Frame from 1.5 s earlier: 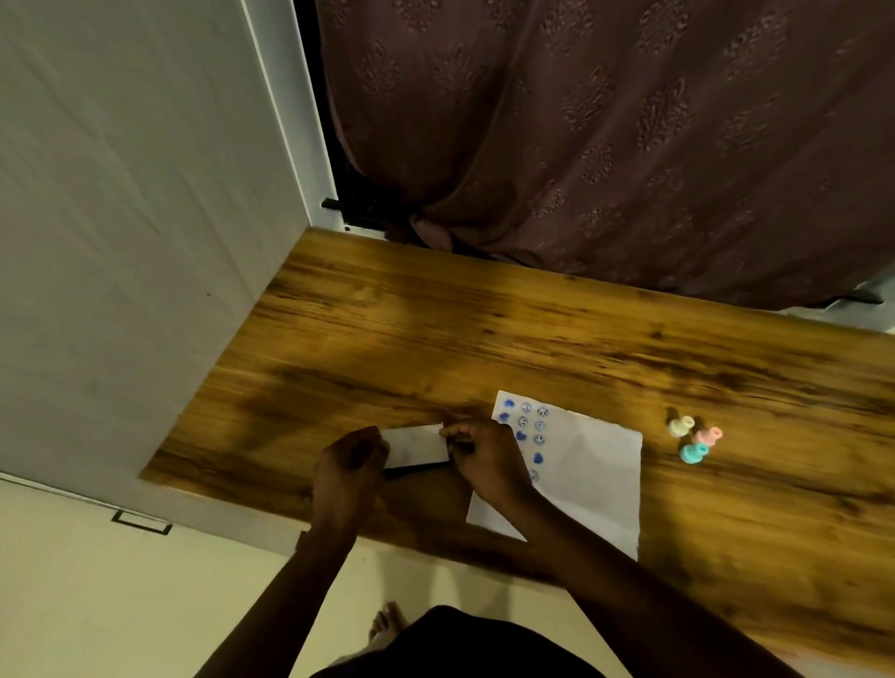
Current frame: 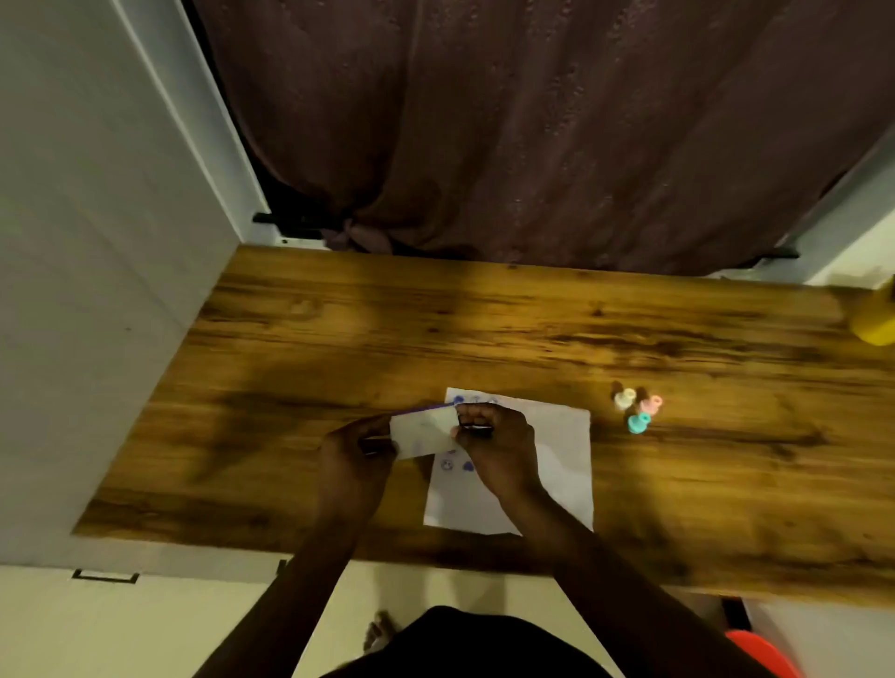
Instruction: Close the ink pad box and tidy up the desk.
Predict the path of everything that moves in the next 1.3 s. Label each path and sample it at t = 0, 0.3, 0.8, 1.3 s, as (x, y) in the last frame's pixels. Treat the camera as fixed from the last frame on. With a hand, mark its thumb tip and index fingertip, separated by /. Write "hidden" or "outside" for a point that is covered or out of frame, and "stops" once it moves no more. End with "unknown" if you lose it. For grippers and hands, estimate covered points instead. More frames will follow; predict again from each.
small white rectangular ink pad box: (424, 432) (534, 430) (663, 468) (665, 472)
left hand: (394, 449)/(393, 429) (499, 443)/(501, 415) (627, 467)/(627, 446) (630, 470)/(628, 458)
right hand: (455, 429)/(457, 408) (568, 435)/(572, 418) (704, 475)/(704, 466) (702, 480)/(709, 473)

